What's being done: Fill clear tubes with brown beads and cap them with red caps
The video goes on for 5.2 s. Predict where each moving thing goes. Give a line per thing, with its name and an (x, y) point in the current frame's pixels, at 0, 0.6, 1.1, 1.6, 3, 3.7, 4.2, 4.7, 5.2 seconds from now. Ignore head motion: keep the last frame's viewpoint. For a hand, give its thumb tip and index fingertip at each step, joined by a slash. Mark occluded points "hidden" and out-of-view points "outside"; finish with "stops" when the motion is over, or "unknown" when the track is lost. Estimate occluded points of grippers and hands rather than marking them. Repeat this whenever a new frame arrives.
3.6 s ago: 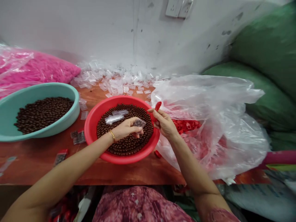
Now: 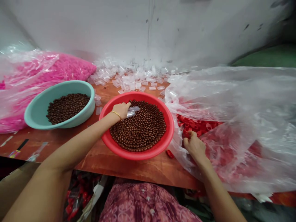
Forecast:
clear plastic tube: (130, 113) (135, 114) (141, 113) (148, 112) (147, 124) (151, 133) (127, 128) hidden hidden
red cap: hidden (185, 133) (187, 133) (190, 131) (152, 119) (155, 131) (131, 124) hidden hidden
clear plastic tube: hidden (132, 131) (132, 131) (132, 131) (132, 131) (132, 131) (132, 131) (132, 131) (132, 125)
left hand: (128, 110)/(129, 106) (132, 115)/(134, 112) (138, 128)/(138, 128) (149, 117)/(149, 115) (151, 129)/(149, 127) (153, 138)/(152, 137) (131, 130)/(128, 129) (77, 152)/(76, 148) (135, 129)/(129, 127)

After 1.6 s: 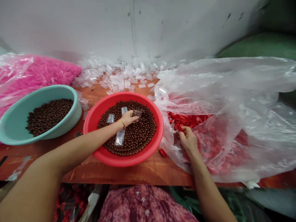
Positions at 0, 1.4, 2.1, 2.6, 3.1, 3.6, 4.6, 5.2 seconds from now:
clear plastic tube: (137, 113) (134, 127) (139, 136) (111, 135) hidden hidden hidden hidden
red cap: (180, 128) (139, 122) (143, 134) (116, 129) hidden hidden hidden hidden
clear plastic tube: hidden hidden hidden hidden hidden (132, 113) (129, 107) (131, 110)
clear plastic tube: (120, 139) (120, 139) (120, 139) (120, 139) (120, 139) (120, 129) (125, 125) (125, 125)
left hand: (139, 118)/(139, 116) (139, 132)/(138, 130) (142, 141)/(141, 140) (116, 137)/(114, 135) (59, 167)/(58, 163) (123, 133)/(117, 131) (122, 136)/(121, 130) (124, 144)/(125, 146)
right hand: (179, 132)/(178, 129) (143, 129)/(137, 118) (142, 113)/(130, 112) (136, 111)/(126, 111) (124, 129)/(125, 129) (130, 111)/(129, 111) (127, 104)/(127, 107) (185, 123)/(186, 122)

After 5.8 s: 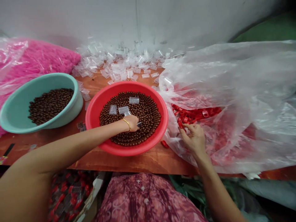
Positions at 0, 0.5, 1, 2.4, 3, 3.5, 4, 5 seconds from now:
clear plastic tube: (138, 124) (142, 110) (141, 115) (137, 125) (142, 130) hidden hidden hidden
red cap: (180, 124) (188, 126) (166, 109) (138, 124) (144, 131) hidden hidden hidden
red cap: hidden hidden hidden hidden hidden hidden (180, 119) (185, 126)
left hand: (138, 128)/(136, 128) (146, 116)/(143, 111) (147, 123)/(144, 117) (139, 130)/(135, 130) (143, 135)/(143, 128) unknown
right hand: (180, 128)/(181, 126) (191, 130)/(195, 129) (166, 116)/(163, 108) (144, 131)/(135, 121) (137, 110)/(131, 98) (176, 112)/(170, 110) (179, 121)/(178, 118) (195, 121)/(188, 123)

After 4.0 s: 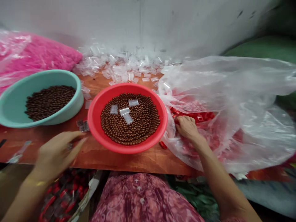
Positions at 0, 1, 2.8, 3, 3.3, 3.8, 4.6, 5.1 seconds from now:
clear plastic tube: (133, 103) hidden (143, 129) (141, 126) hidden hidden hidden hidden
red cap: (177, 121) (182, 128) (146, 128) (145, 125) hidden hidden hidden hidden
clear plastic tube: (128, 118) (128, 118) (128, 118) (128, 118) (128, 118) (128, 118) (129, 122) (142, 109)
red cap: hidden hidden hidden hidden hidden (178, 130) (185, 130) (184, 131)
left hand: (92, 136)/(94, 132) (142, 113)/(142, 112) (142, 133)/(143, 128) (143, 128)/(142, 125) unknown
right hand: (176, 123)/(175, 121) (192, 124)/(185, 125) (142, 108)/(134, 99) (143, 104)/(132, 97) (178, 114)/(171, 110) (179, 132)/(179, 132) (183, 132)/(182, 130) (181, 133)/(181, 133)

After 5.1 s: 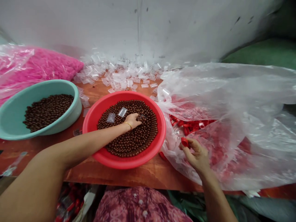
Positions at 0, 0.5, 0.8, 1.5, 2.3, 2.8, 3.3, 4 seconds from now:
clear plastic tube: (141, 117) (135, 116) (134, 121) (136, 129) (138, 138) hidden hidden hidden
red cap: (185, 142) (178, 129) (149, 110) (141, 127) (142, 137) hidden hidden hidden
red cap: hidden hidden hidden hidden hidden hidden (174, 122) (181, 126)
left hand: (142, 123)/(141, 121) (139, 124)/(138, 111) (140, 129)/(141, 120) (139, 134)/(137, 134) (139, 143)/(140, 134) unknown
right hand: (181, 144)/(181, 143) (181, 127)/(172, 124) (150, 115)/(145, 110) (145, 134)/(137, 123) (133, 117)/(128, 111) (175, 119)/(169, 118) (171, 122)/(174, 121) (182, 127)/(182, 124)

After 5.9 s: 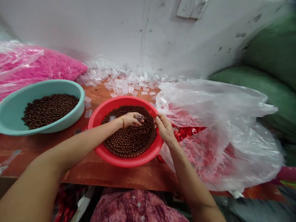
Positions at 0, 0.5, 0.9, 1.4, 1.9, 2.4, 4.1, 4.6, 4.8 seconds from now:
clear plastic tube: (139, 118) (140, 124) (140, 128) (140, 127) (140, 127) (140, 128) hidden hidden hidden
red cap: (153, 113) (144, 118) (145, 124) (145, 124) (146, 121) (144, 125) hidden hidden hidden
left hand: (144, 125)/(144, 119) (148, 132)/(144, 127) (149, 137)/(143, 134) (146, 137)/(145, 132) (149, 136)/(144, 132) (143, 135)/(144, 132) unknown
right hand: (156, 118)/(152, 117) (148, 123)/(143, 114) (148, 131)/(143, 119) (149, 132)/(142, 121) (152, 126)/(147, 119) (150, 133)/(143, 122) (175, 137)/(172, 137) (173, 139)/(173, 141) (173, 139)/(173, 141)

